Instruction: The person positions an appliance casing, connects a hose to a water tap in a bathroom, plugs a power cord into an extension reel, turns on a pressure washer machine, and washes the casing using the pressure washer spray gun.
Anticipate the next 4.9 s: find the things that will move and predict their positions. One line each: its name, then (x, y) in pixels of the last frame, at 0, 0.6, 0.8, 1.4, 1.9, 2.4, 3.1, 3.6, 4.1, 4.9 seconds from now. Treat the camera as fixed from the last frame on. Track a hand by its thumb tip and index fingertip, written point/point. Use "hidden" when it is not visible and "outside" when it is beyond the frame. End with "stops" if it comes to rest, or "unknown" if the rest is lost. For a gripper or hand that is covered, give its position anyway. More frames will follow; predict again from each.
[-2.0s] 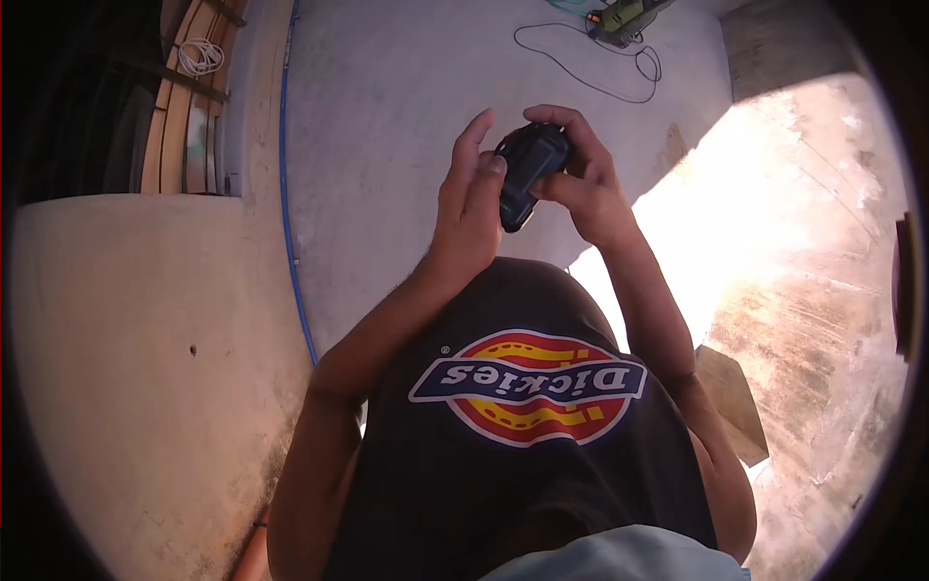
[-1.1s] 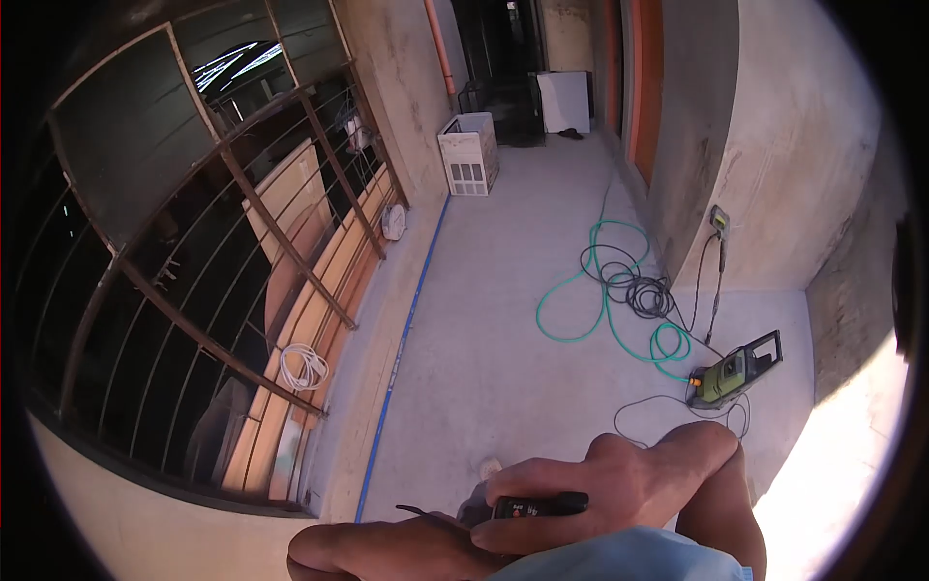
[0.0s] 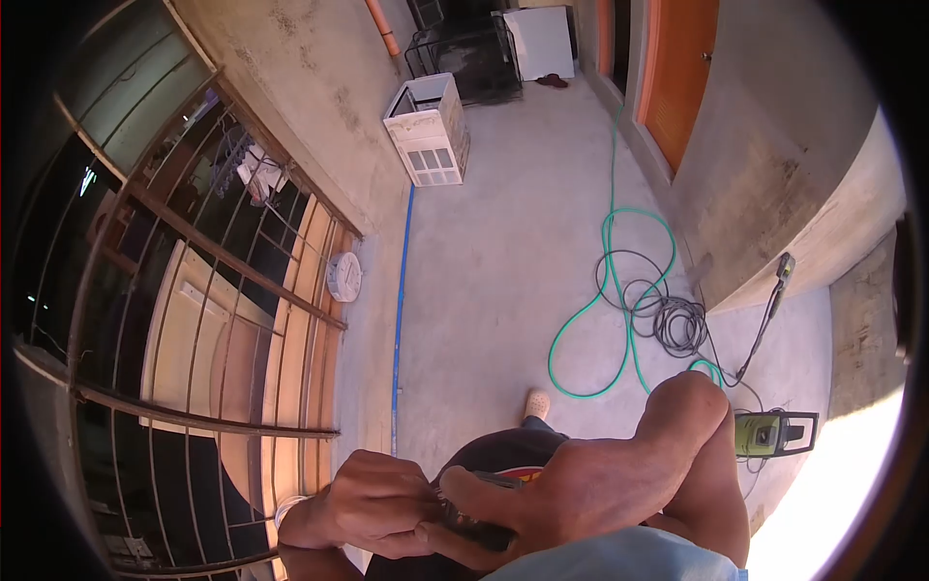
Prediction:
left hand: (444, 526)/(429, 515) (500, 117)/(546, 126) (500, 92)/(531, 93) (514, 29)/(533, 32) (484, 68)/(484, 75) (468, 158)/(469, 165) (420, 112)/(419, 125) (430, 119)/(429, 126) (430, 121)/(430, 124) (417, 125)/(417, 128)
right hand: (534, 480)/(470, 501) (598, 137)/(581, 91) (569, 133)/(569, 121) (555, 106)/(559, 108) (518, 53)/(528, 59) (515, 67)/(515, 71) (442, 70)/(444, 71) (438, 82)/(440, 79) (440, 85)/(447, 84) (461, 87)/(466, 85)

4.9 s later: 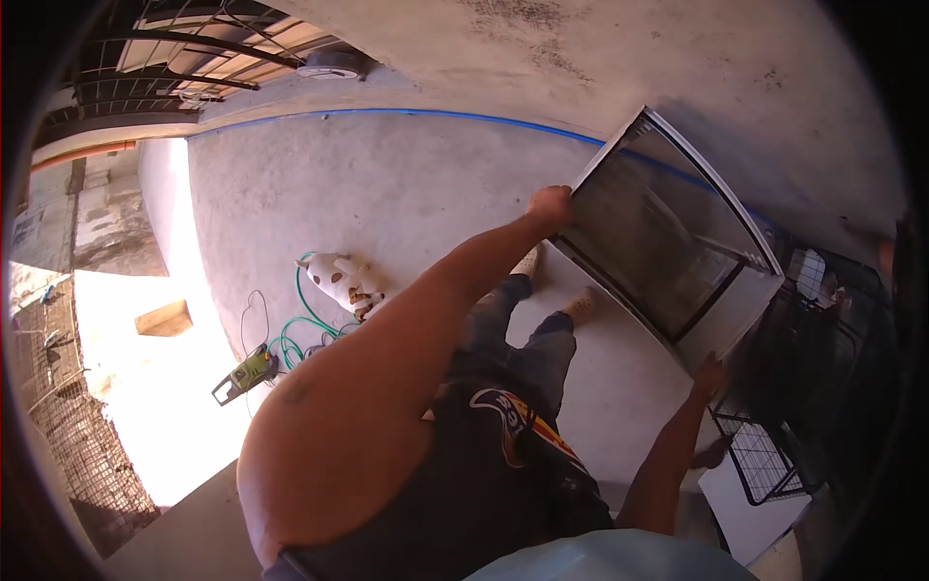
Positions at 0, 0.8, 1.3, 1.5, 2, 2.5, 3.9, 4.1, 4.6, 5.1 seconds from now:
white appliance casing: (665, 240) (647, 186) (639, 200) (637, 198) (632, 197) (635, 190) stops
left hand: (568, 205)/(568, 203) (536, 194)/(530, 197) (542, 197)/(523, 190) (535, 217)/(522, 219) (524, 231)/(512, 231) (476, 243)/(469, 218) (468, 365)/(469, 354) (452, 351)/(443, 340) (481, 337)/(459, 327) (500, 330)/(484, 313)
right hand: (709, 352)/(713, 362) (737, 282)/(740, 288) (736, 284)/(740, 292) (716, 320)/(714, 323) (562, 435)/(563, 434) (544, 423)/(546, 423) (460, 445)/(460, 443) (475, 461)/(467, 458) (476, 471)/(463, 466) (469, 456)/(473, 456)

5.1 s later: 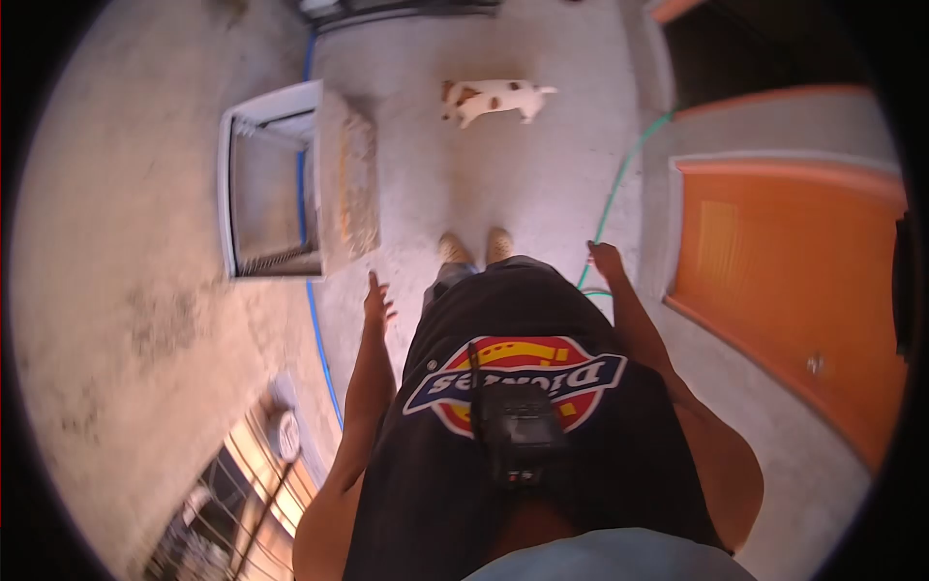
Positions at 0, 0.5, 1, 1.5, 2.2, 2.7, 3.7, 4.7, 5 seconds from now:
left hand: (371, 273)/(387, 285) (430, 209)/(425, 221) (557, 96)/(544, 104) outside (700, 89)/(687, 85) (693, 104)/(684, 102) (653, 229)/(651, 224) (568, 462)/(570, 451) (561, 473)/(560, 463)
right hand: (585, 252)/(587, 246) (612, 263)/(615, 273) (725, 188)/(717, 195) (717, 117)/(711, 126) (601, 187)/(581, 176) (608, 198)/(591, 176) (495, 288)/(492, 281) (423, 454)/(421, 446) (443, 528)/(441, 521)

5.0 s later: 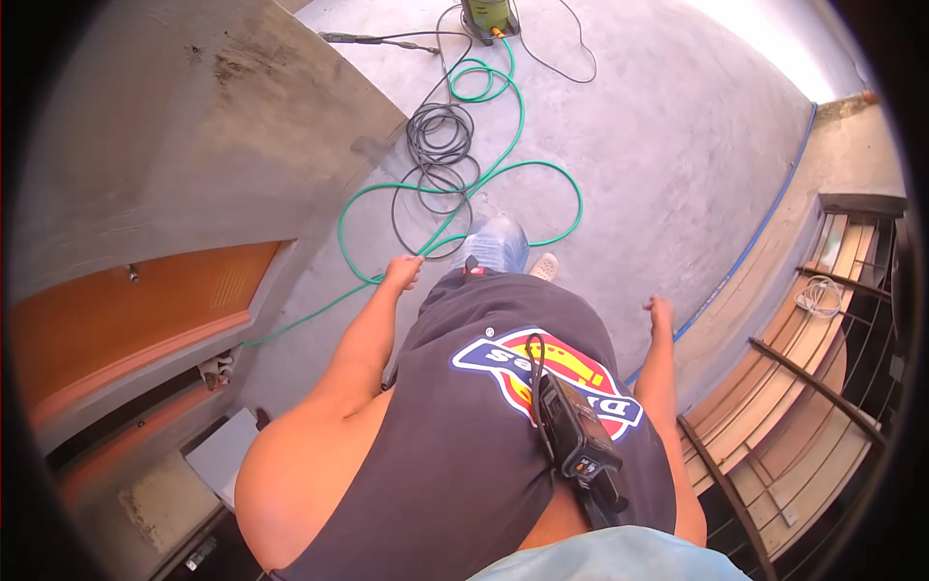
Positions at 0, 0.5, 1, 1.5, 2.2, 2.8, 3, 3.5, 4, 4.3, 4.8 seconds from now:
black power cord with plug: (569, 70) (569, 70) (569, 70) (569, 70) outside outside outside outside outside outside (687, 52)
left hand: (426, 254)/(423, 260) (495, 174)/(490, 185) outside (526, 2)/(532, 18) outside (560, 10)/(564, 24) (614, 73)/(617, 89) (637, 91)/(635, 105) (696, 113)/(693, 127) (678, 58)/(670, 68) (737, 131)/(726, 132)
right hand: (660, 284)/(654, 286) (631, 49)/(632, 58) outside outside outside outside unknown

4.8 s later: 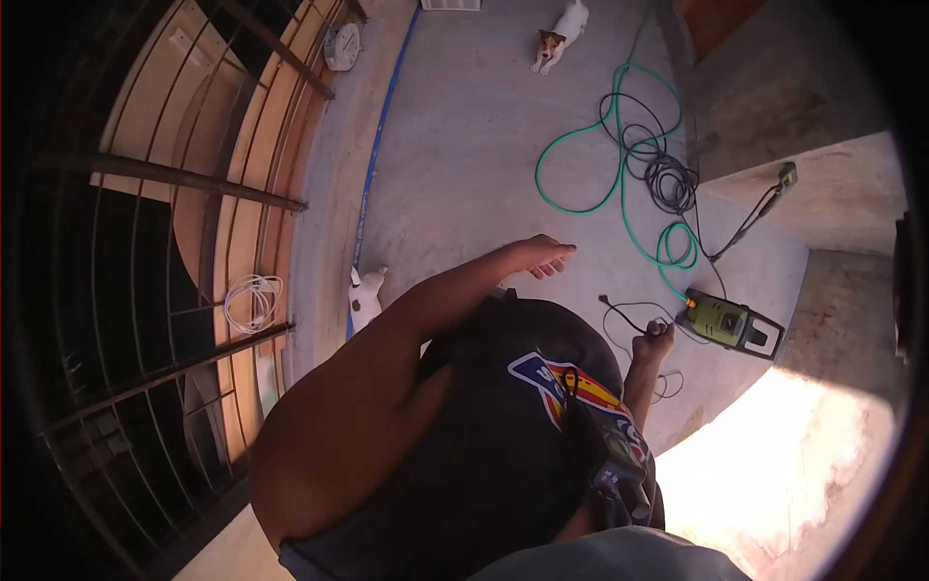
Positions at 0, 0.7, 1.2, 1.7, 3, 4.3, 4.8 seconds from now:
black power cord with plug: (639, 322) (482, 64) (421, 26) (376, 20) (363, 6) (360, 17) (400, 65)
round white extension reel: (343, 46) (343, 46) (343, 46) (343, 46) (351, 27) (334, 12) (344, 25)
left hand: (577, 247)/(566, 260) (404, 69)/(412, 68) (394, 30)/(399, 32) (342, 44)/(321, 41) (334, 17)/(328, 24) (333, 12)/(319, 12) (335, 26)/(328, 19)
right hand: (675, 325)/(665, 329) (496, 120)/(493, 129) (406, 26)/(407, 27) (405, 23)/(410, 27) (357, 14)/(361, 17) (361, 27)/(369, 23) (396, 61)/(405, 61)

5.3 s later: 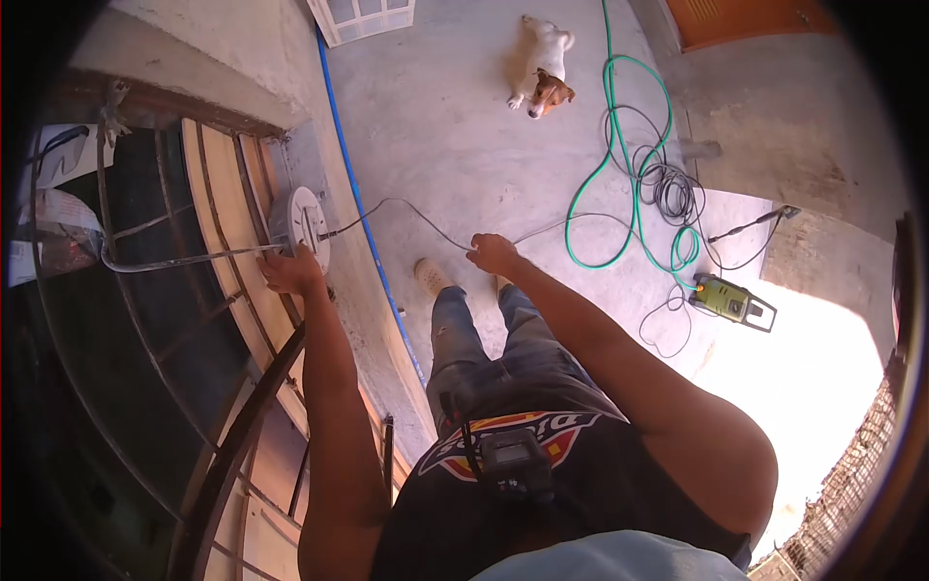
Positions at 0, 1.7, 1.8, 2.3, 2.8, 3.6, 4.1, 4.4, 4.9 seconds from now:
black power cord with plug: (472, 247) (731, 210) (731, 210) (731, 210) (731, 210) hidden hidden hidden hidden
left hand: (299, 246)/(268, 251) (448, 101)/(438, 105) (457, 87)/(448, 83) outside outside outside unknown
right hand: (471, 256)/(477, 246) (680, 110)/(673, 113) (682, 121)/(673, 131) (653, 185)/(642, 197) (662, 36)/(652, 46) outside unknown

